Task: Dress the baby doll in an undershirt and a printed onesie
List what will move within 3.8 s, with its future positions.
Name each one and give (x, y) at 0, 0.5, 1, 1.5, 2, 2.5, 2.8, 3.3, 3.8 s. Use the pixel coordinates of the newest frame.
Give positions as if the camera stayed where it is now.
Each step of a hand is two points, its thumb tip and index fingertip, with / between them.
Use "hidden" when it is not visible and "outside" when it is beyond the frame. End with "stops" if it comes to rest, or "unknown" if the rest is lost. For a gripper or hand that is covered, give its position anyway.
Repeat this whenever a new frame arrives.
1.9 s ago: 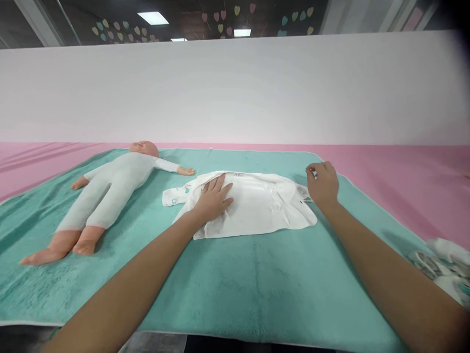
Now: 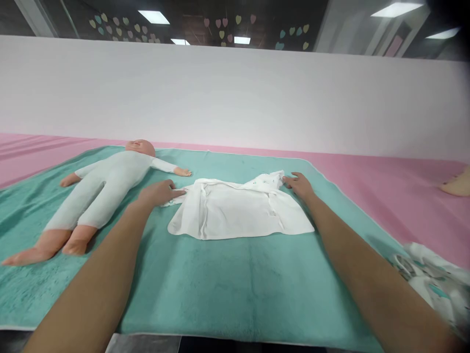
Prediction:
white printed baby shirt: (239, 208) (238, 208) (242, 207) (241, 205) (240, 204) (235, 207) (230, 207) (230, 207) (228, 204)
left hand: (186, 190)/(177, 191) (167, 175)/(169, 170) (228, 202)/(231, 194) (225, 199)/(226, 188) (223, 199)/(224, 191) (221, 197)/(224, 189) stops
right hand: (285, 178)/(292, 173) (281, 180)/(285, 176) (291, 177)/(293, 174) (295, 177)/(294, 173) (284, 188)/(277, 185) (252, 188)/(250, 183) (238, 197)/(234, 190) (236, 186)/(243, 179) (225, 202)/(230, 189)

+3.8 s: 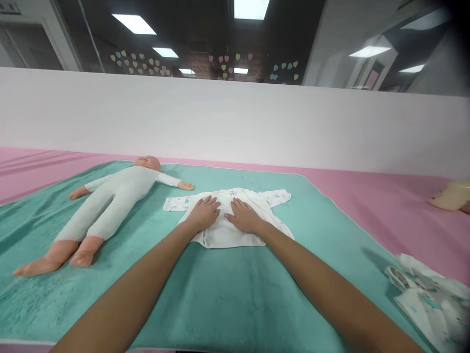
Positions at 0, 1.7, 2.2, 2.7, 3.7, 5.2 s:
baby doll: (121, 189) (121, 189) (125, 191) (167, 212) (247, 214) (266, 221)
white printed baby shirt: (228, 218) (241, 220) (241, 220) (241, 220) (241, 220) (218, 225)
right hand: (225, 215)/(230, 203) (148, 203)/(151, 204) (122, 198)/(147, 186) (183, 210)/(188, 195) (264, 201)/(257, 201) (210, 198)/(214, 196)

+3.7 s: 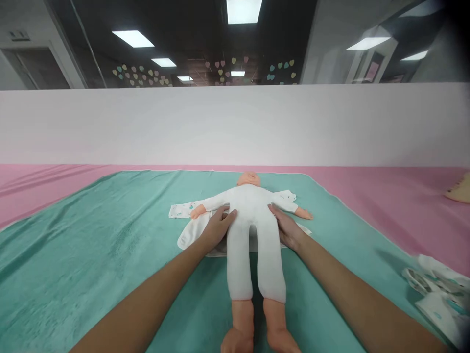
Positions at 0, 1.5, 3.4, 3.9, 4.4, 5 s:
baby doll: (252, 218) (270, 224) (233, 218) (238, 212) (216, 224) (212, 227)
white printed baby shirt: (202, 230) (213, 231) (217, 216) (234, 212) (244, 217) (254, 222)
left hand: (235, 210)/(232, 208) (205, 197)/(206, 203) (211, 196)/(217, 194) (240, 207)/(235, 192) (265, 197)/(271, 195) (257, 191)/(262, 191)
right hand: (269, 204)/(261, 204) (214, 203)/(218, 201) (246, 207)/(245, 201) (250, 201)/(249, 195) unknown

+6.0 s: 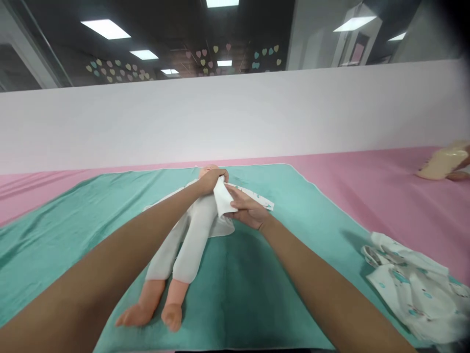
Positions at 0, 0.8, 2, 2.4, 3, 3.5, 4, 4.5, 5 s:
baby doll: (197, 216) (200, 217) (205, 218) (204, 218) (207, 220) (210, 219) stops
white printed baby shirt: (222, 203) (205, 201) (201, 201) (200, 202) (204, 203) (207, 202) stops
white printed baby pants: (417, 289) (417, 289) (417, 289) (417, 289) (417, 289) (417, 289) (417, 289) (417, 289) (469, 336)
left hand: (227, 181)/(227, 183) (188, 200)/(185, 206) (185, 201)/(183, 211) (182, 201)/(183, 212) (185, 206)/(193, 208) (190, 211)/(198, 202) (190, 210)/(198, 203) (191, 205)/(195, 204) (182, 208)/(182, 203)
right hand: (232, 202)/(223, 185) (223, 203)/(225, 198) (205, 222)/(205, 215) (210, 220)/(214, 226) (226, 207)/(228, 210) (226, 205)/(230, 208) (228, 205)/(231, 207) (255, 229)/(251, 224) (405, 262)/(415, 270)

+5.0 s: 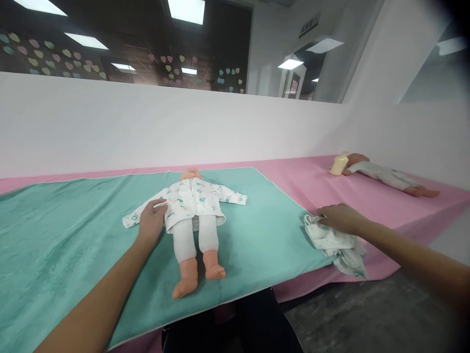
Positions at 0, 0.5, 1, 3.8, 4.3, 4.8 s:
white printed baby pants: (338, 243) (318, 316) outside outside outside outside
left hand: (168, 207)/(167, 203) outside/(294, 274) (195, 280)/(207, 273) outside unknown
right hand: (318, 219)/(323, 223) (284, 242)/(286, 250) (270, 229)/(285, 242) unknown

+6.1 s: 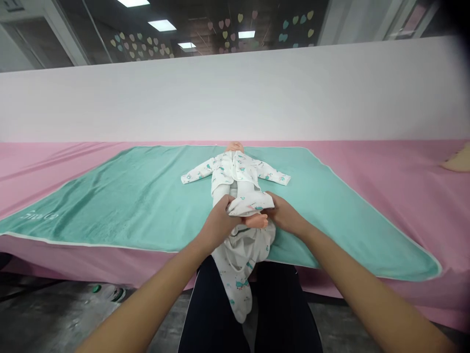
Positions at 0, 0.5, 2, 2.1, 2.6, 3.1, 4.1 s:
white printed baby pants: (241, 240) (240, 241) (237, 214) (235, 214) (232, 210) (234, 214) (230, 208)
left hand: (249, 217)/(242, 208) (237, 221)/(237, 220) (226, 199)/(216, 200) (223, 196)/(210, 199) (225, 187)/(216, 189) (238, 185)/(230, 193) (232, 194)/(233, 193)
right hand: (257, 211)/(253, 203) (260, 216)/(257, 208) (267, 199)/(259, 197) (266, 200)/(260, 198) (261, 203)/(256, 201) (239, 196)/(242, 194) (238, 191)/(235, 188)

